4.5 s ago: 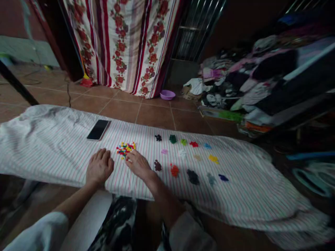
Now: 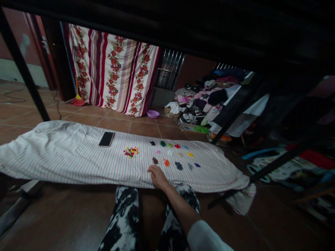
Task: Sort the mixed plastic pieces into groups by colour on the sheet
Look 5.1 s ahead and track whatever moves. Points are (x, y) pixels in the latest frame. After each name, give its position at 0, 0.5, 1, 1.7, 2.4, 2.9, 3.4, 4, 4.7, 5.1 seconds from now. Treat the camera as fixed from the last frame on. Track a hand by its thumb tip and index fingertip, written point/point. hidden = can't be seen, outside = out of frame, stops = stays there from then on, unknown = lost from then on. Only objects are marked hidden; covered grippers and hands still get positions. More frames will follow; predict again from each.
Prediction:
small green plastic piece: hidden hidden hidden hidden (134, 149) (139, 148) (152, 146) (166, 145) stops
right hand: (153, 175)/(147, 173) (152, 173)/(147, 173) (144, 159)/(140, 160) (136, 150)/(134, 151) (136, 150)/(133, 150) (140, 150)/(139, 149) (153, 148)/(151, 147) (166, 145)/(165, 145) stops

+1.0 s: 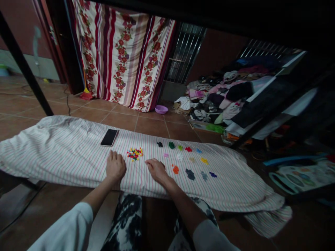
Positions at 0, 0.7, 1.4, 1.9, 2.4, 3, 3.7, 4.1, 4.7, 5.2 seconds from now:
small green plastic piece: hidden hidden (137, 150) (143, 149) (158, 148) (174, 147) (174, 146) (174, 145) hidden hidden
right hand: (148, 164)/(144, 164) (140, 152)/(137, 152) (140, 151)/(137, 151) (144, 152)/(143, 150) (160, 150)/(157, 149) (174, 148)/(173, 147) (176, 147)/(173, 145) (174, 147)/(172, 146) (179, 147)/(176, 145) (159, 148)/(155, 147)

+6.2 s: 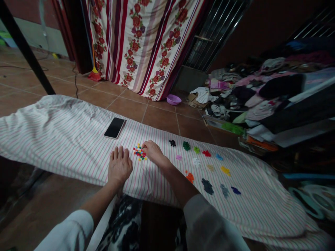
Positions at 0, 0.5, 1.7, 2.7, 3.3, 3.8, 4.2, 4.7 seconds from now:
small green plastic piece: hidden (143, 148) (173, 148) (185, 149) hidden hidden hidden hidden
right hand: (144, 149)/(142, 149) (145, 150)/(142, 149) (174, 151)/(170, 148) (186, 151)/(184, 150) (184, 148)/(181, 148) (175, 147)/(169, 146) (150, 152)/(145, 152) (142, 153)/(139, 153)

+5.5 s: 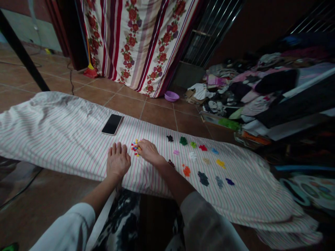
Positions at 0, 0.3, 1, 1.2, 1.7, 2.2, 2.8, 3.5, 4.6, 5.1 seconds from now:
small green plastic piece: hidden hidden (151, 147) (158, 146) (185, 145) (183, 145) (182, 143) hidden hidden hidden
right hand: (138, 150)/(136, 149) (139, 149)/(137, 149) (154, 150)/(150, 148) (161, 150)/(157, 147) (188, 148)/(184, 144) (186, 147)/(182, 147) (185, 145)/(181, 145) (165, 143)/(161, 142) (140, 148)/(135, 147) (141, 148)/(140, 147)

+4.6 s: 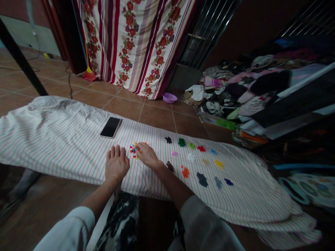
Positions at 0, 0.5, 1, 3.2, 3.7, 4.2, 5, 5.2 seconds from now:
small light blue plastic piece: hidden (139, 148) (146, 148) (216, 154) (216, 154) hidden hidden hidden
right hand: (138, 150)/(134, 150) (140, 151)/(138, 149) (145, 152)/(144, 151) (220, 156)/(217, 152) (220, 156)/(217, 152) (215, 150)/(212, 147) (136, 149)/(131, 148) (135, 149)/(131, 147)

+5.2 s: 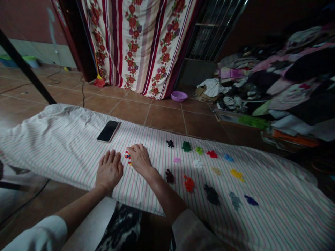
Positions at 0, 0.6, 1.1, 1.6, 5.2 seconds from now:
right hand: (130, 154)/(127, 151) (131, 152)/(128, 152) (130, 154)/(128, 154) (133, 151)/(132, 151) (231, 154)/(226, 149)

